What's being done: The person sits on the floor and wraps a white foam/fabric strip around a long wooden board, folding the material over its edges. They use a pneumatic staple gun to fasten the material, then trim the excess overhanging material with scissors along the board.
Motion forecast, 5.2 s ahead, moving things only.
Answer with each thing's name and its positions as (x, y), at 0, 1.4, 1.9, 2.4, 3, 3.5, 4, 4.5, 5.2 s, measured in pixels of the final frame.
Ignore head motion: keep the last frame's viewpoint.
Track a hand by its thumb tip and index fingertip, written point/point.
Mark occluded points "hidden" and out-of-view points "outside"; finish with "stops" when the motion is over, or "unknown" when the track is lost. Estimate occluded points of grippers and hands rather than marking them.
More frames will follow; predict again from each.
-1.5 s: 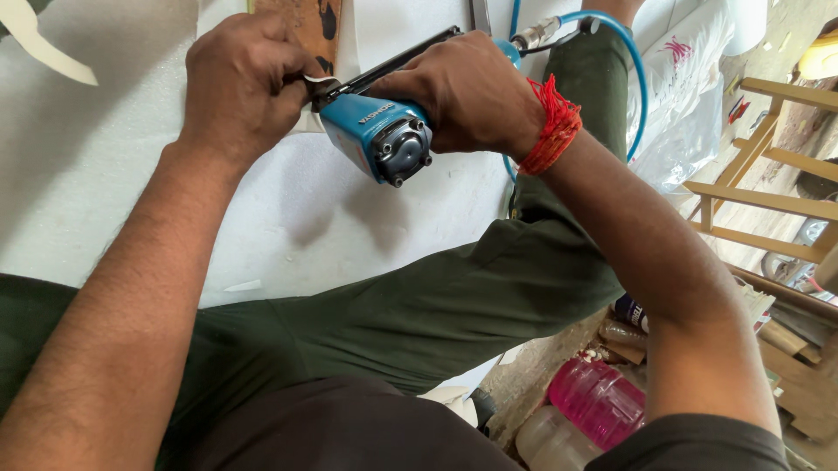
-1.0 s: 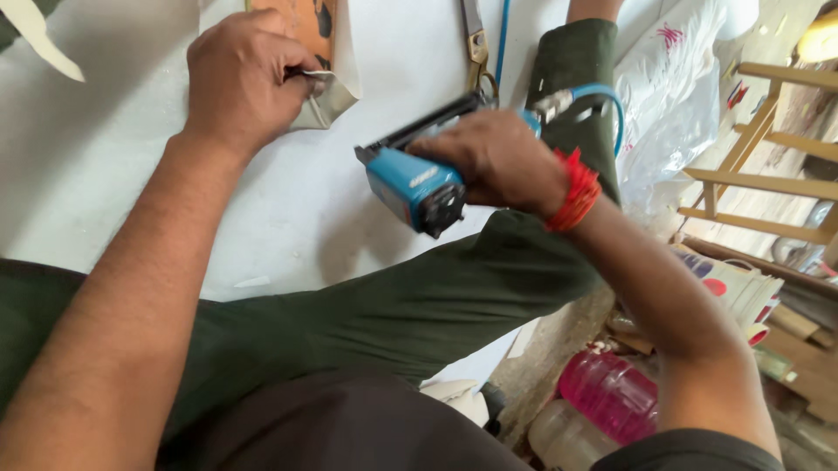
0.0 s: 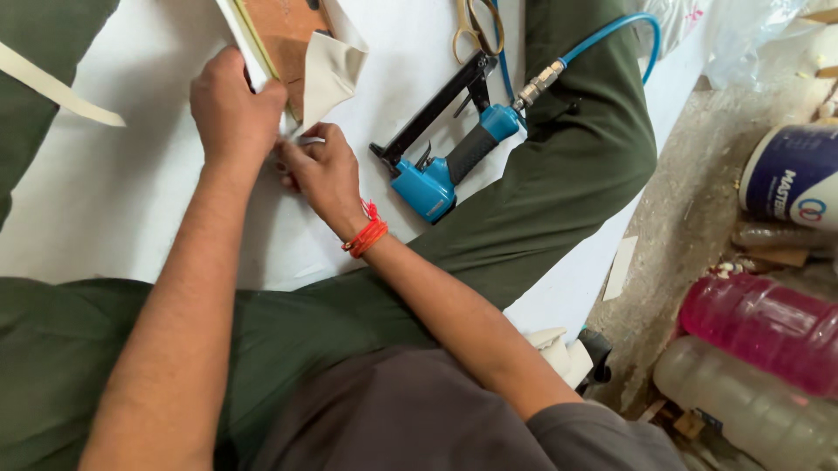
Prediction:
blue pneumatic staple gun: (448, 150) (448, 150) (448, 150) (448, 150) (448, 150) (446, 155) (410, 121) (397, 98) (409, 86)
long wooden board wrapped in cream fabric: (285, 29) (286, 32) (255, 22) (322, 20) (300, 8) (305, 1) (312, 2) (314, 1) outside
right hand: (284, 139)/(296, 147) (306, 126)/(291, 141) (313, 151)/(297, 171) (325, 102)/(315, 130) (367, 82)/(380, 102) (465, 182)/(408, 144) (436, 146)/(405, 89) (426, 127)/(395, 82) (436, 111)/(421, 82)

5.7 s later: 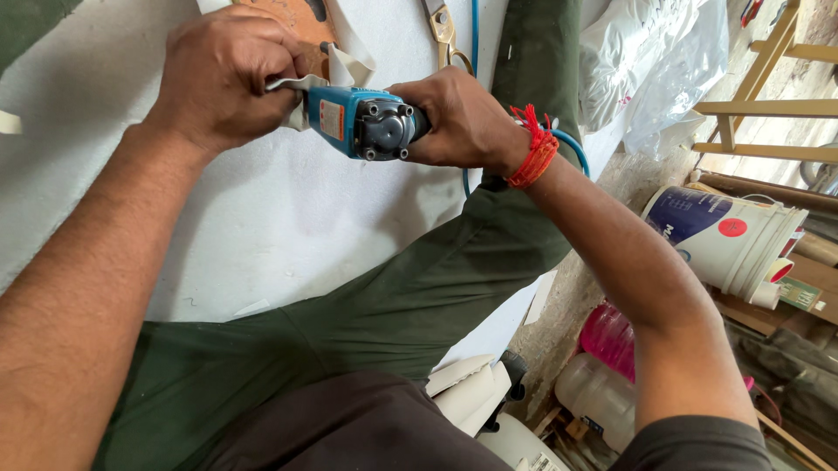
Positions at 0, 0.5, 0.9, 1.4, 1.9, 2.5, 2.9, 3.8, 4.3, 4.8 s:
blue pneumatic staple gun: (373, 123) (395, 137) (612, 158) (527, 181) (526, 185) (527, 218) stops
long wooden board wrapped in cream fabric: (288, 13) (280, 8) outside outside outside outside outside (253, 53) stops
left hand: (295, 80)/(271, 95) (281, 84)/(271, 86) (286, 77)/(285, 63) (259, 57)/(269, 42) (235, 96)/(246, 91) (165, 30)/outside (199, 66)/(160, 67) (286, 137)/(281, 123) (289, 140)/(286, 105) (229, 13)/outside
right hand: (396, 148)/(385, 114) (418, 149)/(399, 109) (588, 178)/(606, 153) (519, 196)/(539, 184) (507, 193)/(532, 181) (316, 79)/(338, 43) (242, 54)/(246, 56) (270, 70)/(270, 80) (280, 19)/(275, 58) (289, 8)/(278, 64)

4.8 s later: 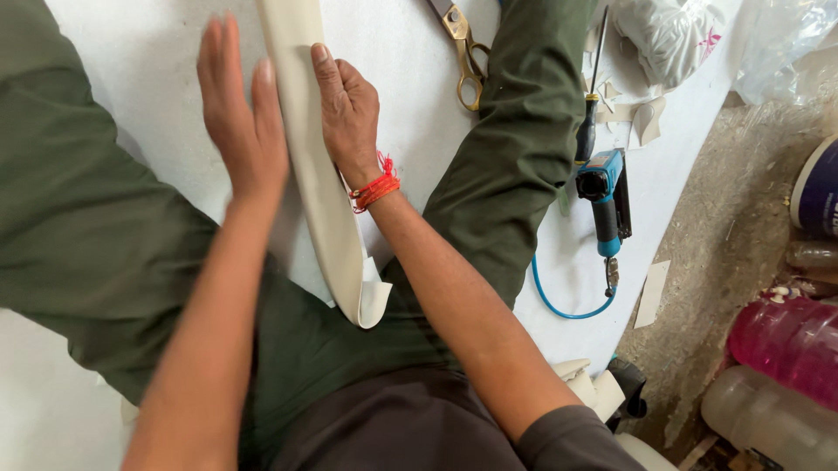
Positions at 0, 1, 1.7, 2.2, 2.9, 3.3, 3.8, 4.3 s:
long wooden board wrapped in cream fabric: (301, 92) (300, 88) (299, 82) (307, 101) (294, 90) (303, 98) (290, 97) (299, 110)
left hand: (270, 62)/(238, 12) (329, 123)/(310, 68) (318, 129)/(300, 79) (317, 69)/(288, 22) (251, 17)/outside (299, 40)/outside (299, 116)/(258, 45) (290, 115)/(252, 41)
right hand: (319, 45)/(321, 95) (327, 72)/(301, 80) (329, 70)/(300, 87) (335, 84)/(308, 90) (319, 68)/(302, 101) (326, 74)/(306, 97) (295, 63)/(300, 102) (570, 205)/(621, 180)

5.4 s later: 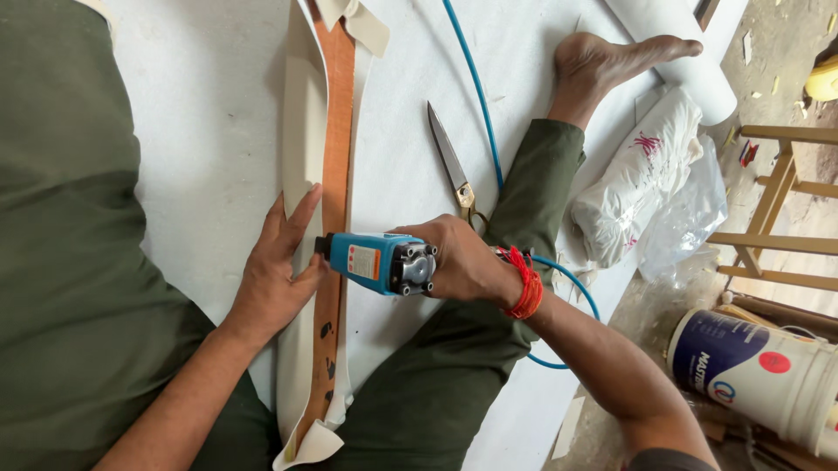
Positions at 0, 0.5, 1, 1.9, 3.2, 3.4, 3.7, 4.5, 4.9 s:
blue pneumatic staple gun: (393, 264) (392, 265) (553, 258) (545, 349) stops
long wooden board wrapped in cream fabric: (321, 229) (322, 229) (307, 210) (179, 335) (337, 223) (340, 224) (343, 228) (347, 233) (340, 231)
left hand: (330, 257)/(319, 185) (334, 260)/(321, 185) (307, 244)/(293, 167) (243, 341)/(192, 323) (332, 299)/(353, 247) (333, 324)/(354, 273) (348, 337)/(356, 294) (334, 197)/(337, 164) (341, 243)/(361, 218)
right hand: (405, 281)/(387, 247) (404, 286)/(382, 241) (550, 288)/(573, 234) (368, 253)/(305, 221) (363, 211)/(349, 218) (359, 210)/(346, 222) (363, 202)/(348, 224) (382, 219)/(351, 230) (367, 219)/(338, 224)

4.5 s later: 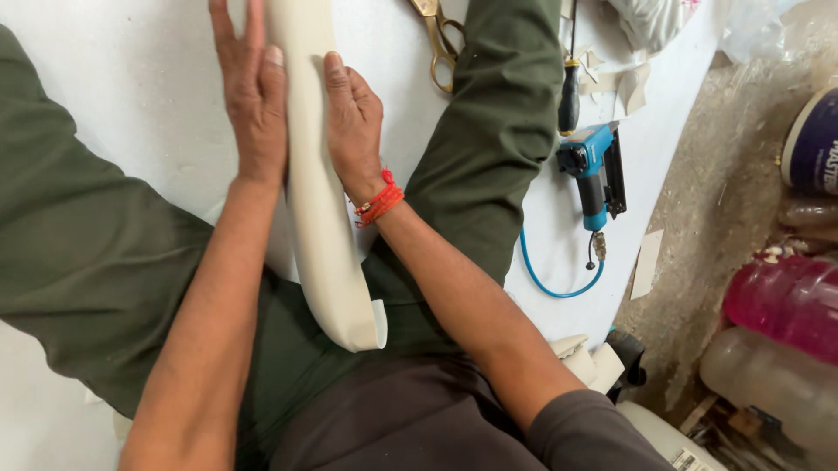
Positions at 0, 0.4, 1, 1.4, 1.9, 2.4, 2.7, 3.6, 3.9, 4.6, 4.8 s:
long wooden board wrapped in cream fabric: (306, 92) (295, 89) (291, 92) (284, 96) (275, 98) (277, 101) (269, 96) (244, 130) (257, 137) (250, 135) (253, 143)
left hand: (272, 50)/(256, 4) (303, 104)/(307, 63) (310, 126)/(286, 63) (316, 173)/(270, 107) outside (287, 104)/(237, 58) (328, 239)/(257, 176) (184, 53)/(256, 56) (252, 73)/(196, 23) (199, 83)/(247, 82) (217, 107)/(197, 61)
right hand: (336, 60)/(312, 88) (319, 65)/(295, 85) (316, 62)/(292, 93) (309, 66)/(283, 97) (302, 64)/(279, 98) (303, 71)/(275, 87) (291, 55)/(277, 98) (268, 100)/(265, 147) (278, 95)/(261, 134) (270, 96)/(267, 146) (266, 102)/(271, 148)

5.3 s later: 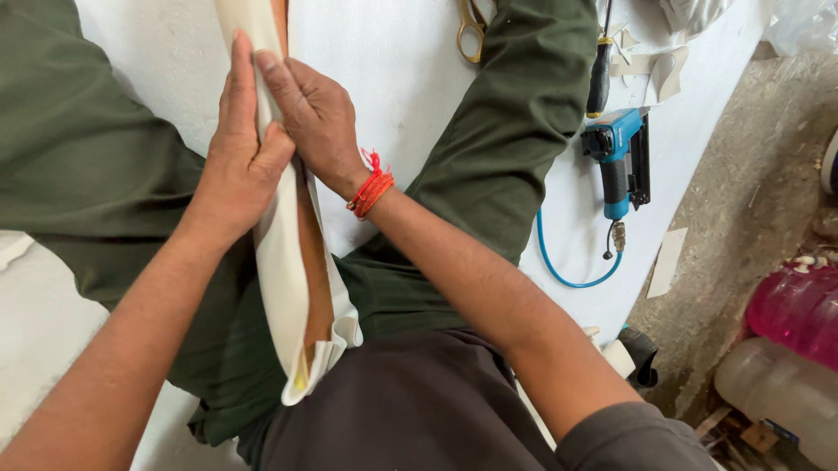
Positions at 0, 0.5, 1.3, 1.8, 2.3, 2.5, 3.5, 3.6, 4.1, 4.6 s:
blue pneumatic staple gun: (617, 160) (617, 160) (620, 143) (692, 134) (396, 138) (389, 124) (650, 145) (631, 161) (595, 195) (602, 206)
long wooden board wrapped in cream fabric: (270, 105) (272, 139) (275, 139) (298, 120) (307, 133) (311, 129) (290, 133) (274, 124) (260, 131) (176, 148)
left hand: (280, 132)/(232, 41) (254, 140)/(205, 51) (258, 141)/(215, 56) (284, 123)/(238, 43) (305, 125)/(254, 42) (312, 133)/(260, 41) (275, 139)/(244, 75) (255, 149)/(246, 104) (251, 173)/(253, 135) (169, 189)/(230, 152)
right hand: (269, 59)/(284, 110) (589, 124)/(592, 129) (592, 156)/(657, 137) (677, 119)/(689, 118) (425, 171)/(398, 140) (409, 156)/(403, 128) (621, 187)/(678, 128) (612, 191)/(663, 143) (556, 206)/(622, 184) (532, 192)/(556, 165)

